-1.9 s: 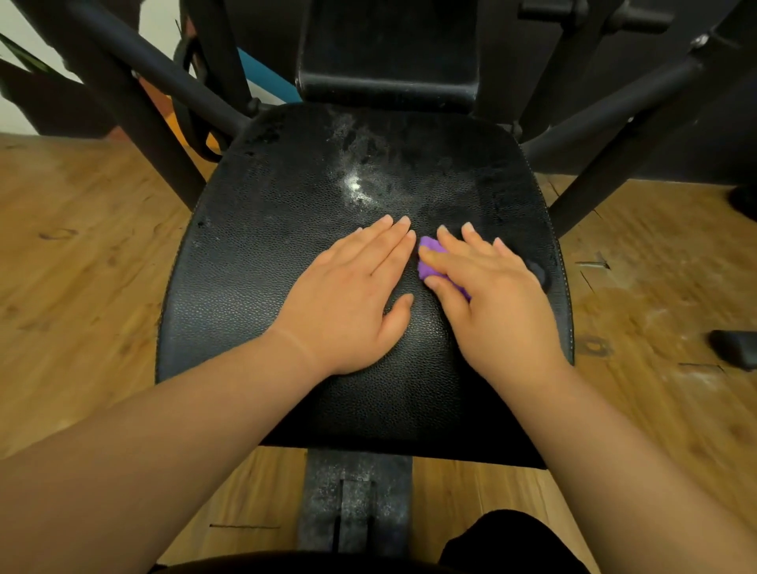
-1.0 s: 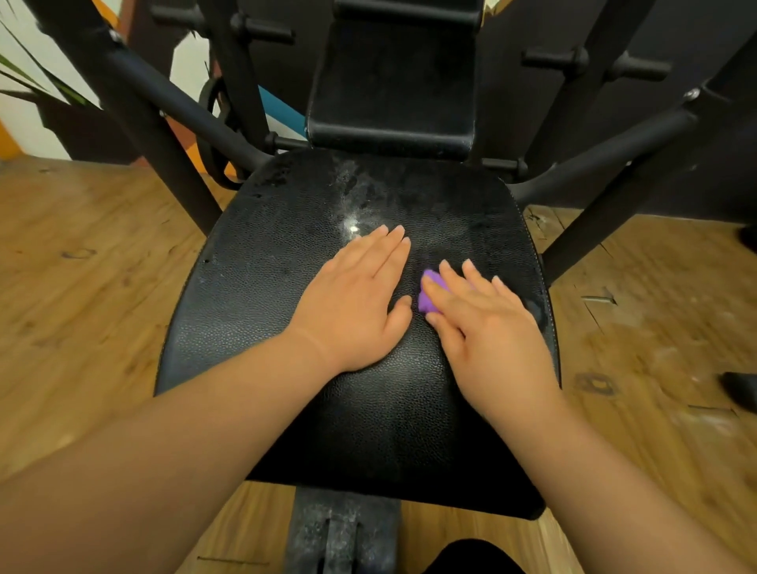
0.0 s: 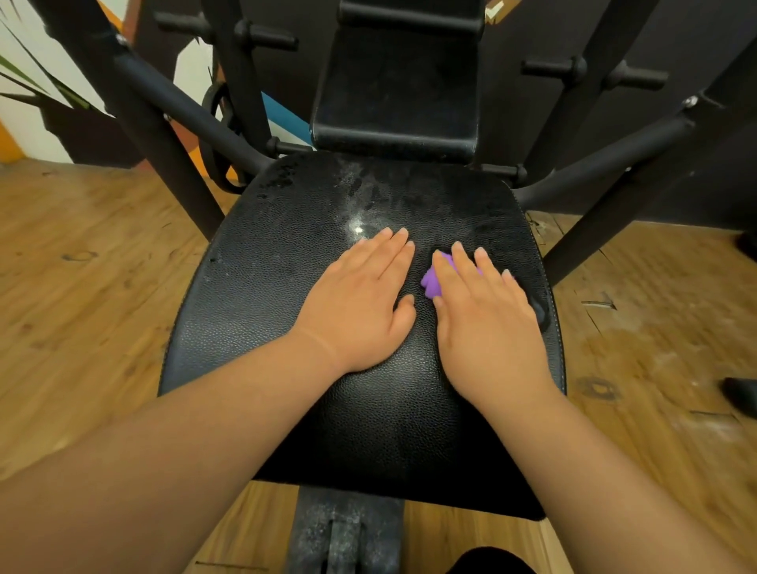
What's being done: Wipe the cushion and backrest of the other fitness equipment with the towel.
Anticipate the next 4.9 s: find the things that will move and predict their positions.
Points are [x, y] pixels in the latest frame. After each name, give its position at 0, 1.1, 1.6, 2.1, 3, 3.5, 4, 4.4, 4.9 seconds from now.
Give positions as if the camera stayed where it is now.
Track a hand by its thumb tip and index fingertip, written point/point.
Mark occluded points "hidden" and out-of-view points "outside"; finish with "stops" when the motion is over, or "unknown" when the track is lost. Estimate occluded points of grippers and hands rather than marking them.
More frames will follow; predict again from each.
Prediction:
purple towel with black trim: [439, 278] [430, 214] [425, 211] [417, 194] [402, 182] [395, 205] [388, 220] [386, 219] [377, 243]
left hand: [411, 293]/[403, 242] [401, 261]/[376, 199] [401, 259]/[365, 194] [401, 256]/[366, 193] [400, 261]/[366, 196] [400, 262]/[366, 199] [370, 263]/[340, 199] [362, 280]/[341, 217] [359, 280]/[339, 221]
right hand: [440, 296]/[442, 260] [428, 225]/[416, 187] [431, 223]/[411, 188] [420, 202]/[401, 172] [404, 189]/[387, 160] [397, 211]/[379, 179] [389, 227]/[370, 197] [385, 225]/[370, 192] [378, 249]/[360, 213]

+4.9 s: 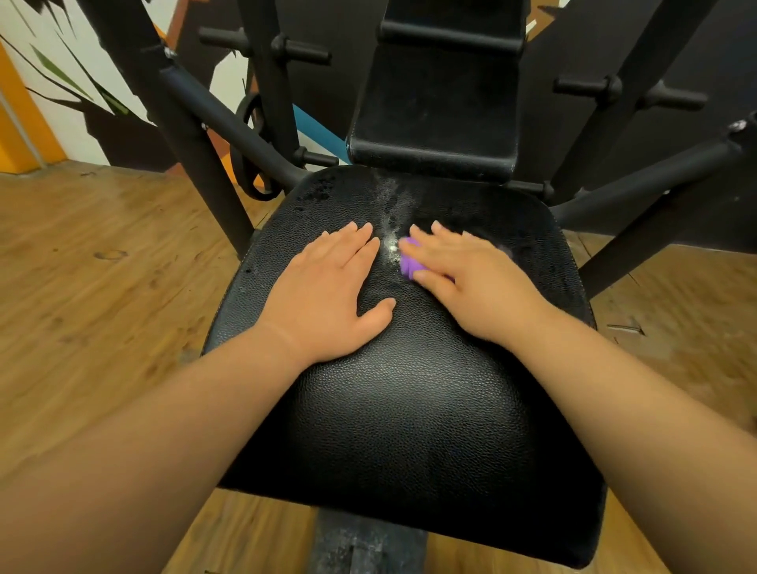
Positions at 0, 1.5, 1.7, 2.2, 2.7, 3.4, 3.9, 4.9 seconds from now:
purple towel with black trim: [413, 260] [420, 320] [419, 344] [405, 396] [411, 384] [391, 453] [390, 418] [369, 396]
left hand: [395, 299]/[375, 237] [378, 340]/[361, 272] [373, 350]/[358, 276] [369, 367]/[354, 289] [362, 362]/[353, 295] [359, 361]/[353, 298] [346, 356]/[349, 305] [325, 355]/[334, 302]
right hand: [414, 267]/[397, 230] [407, 332]/[393, 299] [401, 356]/[393, 334] [397, 403]/[386, 379] [398, 388]/[393, 368] [380, 459]/[371, 439] [382, 423]/[378, 404] [355, 403]/[353, 385]

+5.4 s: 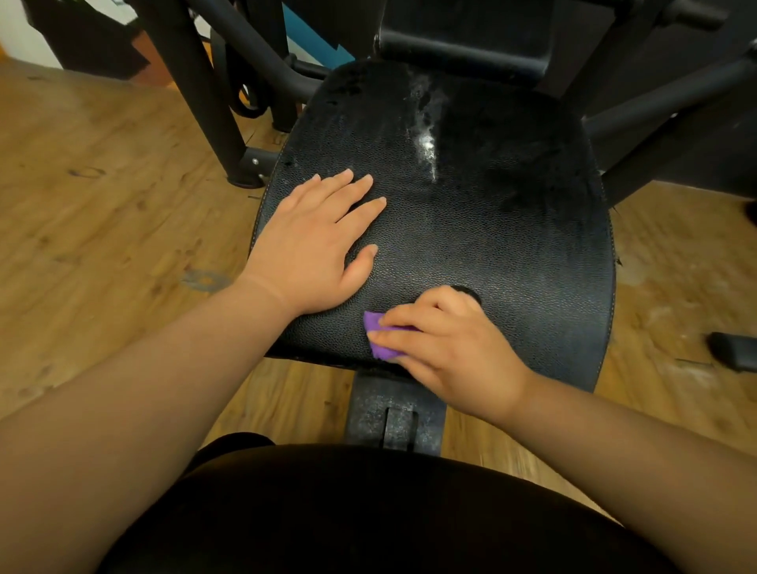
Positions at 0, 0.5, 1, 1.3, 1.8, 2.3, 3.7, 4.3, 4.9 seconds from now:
purple towel with black trim: [388, 336] [392, 310] [401, 260] [389, 286] [412, 208] [403, 207] [416, 163] [417, 185] [420, 169]
left hand: [372, 244]/[374, 197] [372, 242]/[373, 197] [373, 243]/[373, 197] [371, 242]/[373, 197] [373, 233]/[367, 182] [376, 234]/[369, 181] [396, 189]/[385, 139] [391, 146]/[388, 96] [388, 148]/[385, 100]
right hand: [386, 344]/[373, 329] [408, 318]/[386, 290] [414, 270]/[396, 244] [410, 292]/[384, 268] [418, 229]/[410, 198] [411, 239]/[405, 202] [434, 193]/[418, 153] [434, 213]/[418, 165] [445, 192]/[422, 148]

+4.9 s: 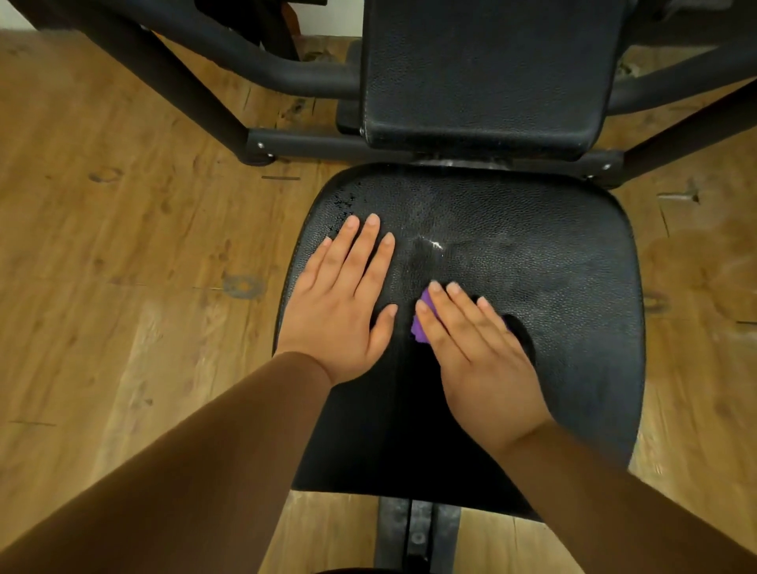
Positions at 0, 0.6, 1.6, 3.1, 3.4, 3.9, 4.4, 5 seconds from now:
purple towel with black trim: [426, 317] [410, 228] [408, 218] [362, 226] [357, 217] [416, 242] [346, 243] [334, 246]
left hand: [389, 297]/[381, 230] [389, 297]/[379, 229] [384, 299]/[368, 226] [338, 277]/[329, 214] [336, 274]/[325, 211] [405, 214]/[371, 168] [381, 212]/[322, 195] [370, 236]/[333, 189]
right hand: [453, 343]/[427, 291] [432, 256]/[415, 209] [422, 248]/[416, 196] [389, 236]/[361, 200] [377, 244]/[354, 198] [448, 222]/[448, 176] [441, 231]/[446, 178] [436, 230]/[442, 182]

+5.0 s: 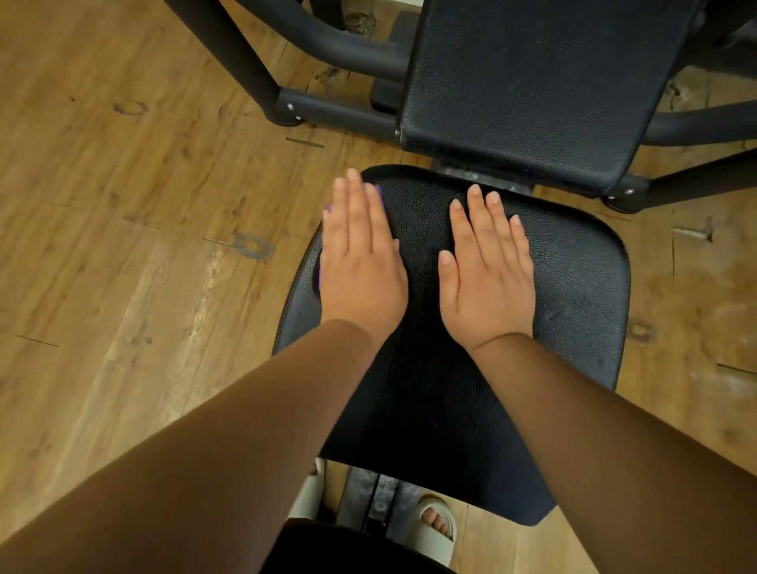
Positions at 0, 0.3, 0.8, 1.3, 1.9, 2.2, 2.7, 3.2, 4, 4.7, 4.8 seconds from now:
purple towel with black trim: [352, 240] [366, 242] [381, 248] [360, 224] [358, 230] [369, 266] [370, 260] [341, 251] [328, 264] [324, 273] [323, 288]
left hand: [387, 237]/[360, 186] [393, 252]/[393, 194] [403, 261]/[422, 215] [383, 227]/[399, 186] [376, 261]/[402, 212] [384, 287]/[417, 252] [384, 284]/[417, 249] [353, 273]/[384, 235] [336, 279]/[353, 229] [325, 295]/[347, 252] [344, 306]/[361, 258]
right hand: [450, 244]/[464, 198] [449, 244]/[465, 197] [449, 245]/[464, 198] [450, 246]/[465, 198] [449, 247]/[465, 198] [448, 249]/[464, 198] [444, 255]/[464, 204] [437, 299]/[454, 251] [439, 305]/[453, 256] stops

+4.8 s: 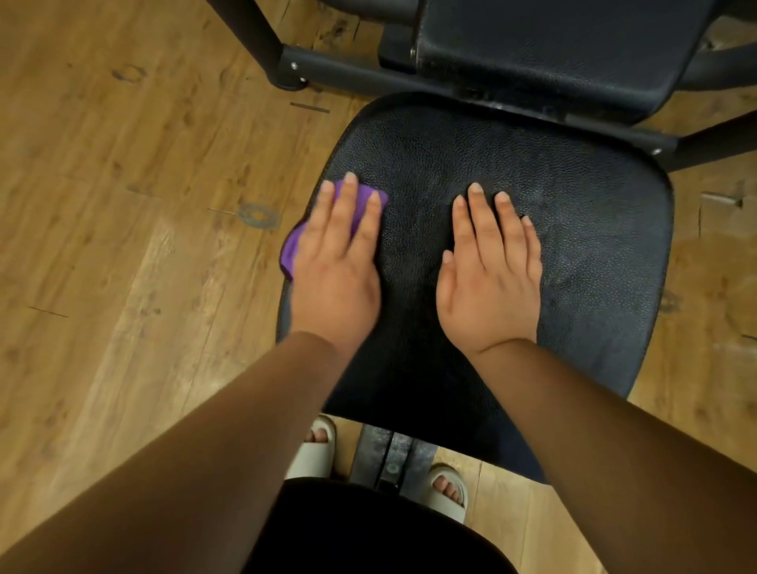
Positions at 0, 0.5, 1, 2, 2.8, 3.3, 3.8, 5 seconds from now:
purple towel with black trim: [332, 228] [350, 254] [339, 252] [362, 286] [361, 303] [342, 322] [301, 313] [317, 335]
left hand: [355, 248]/[373, 196] [375, 278]/[391, 226] [350, 268]/[376, 223] [380, 315]/[407, 265] [378, 330]/[398, 272] [352, 349]/[367, 292] [325, 337]/[312, 289] [368, 343]/[335, 303]
right hand: [455, 248]/[472, 194] [439, 255]/[461, 200] [434, 276]/[452, 224] [436, 278]/[452, 226] [437, 283]/[448, 230] [428, 296]/[444, 243] [405, 328]/[420, 277] [404, 329]/[417, 280]

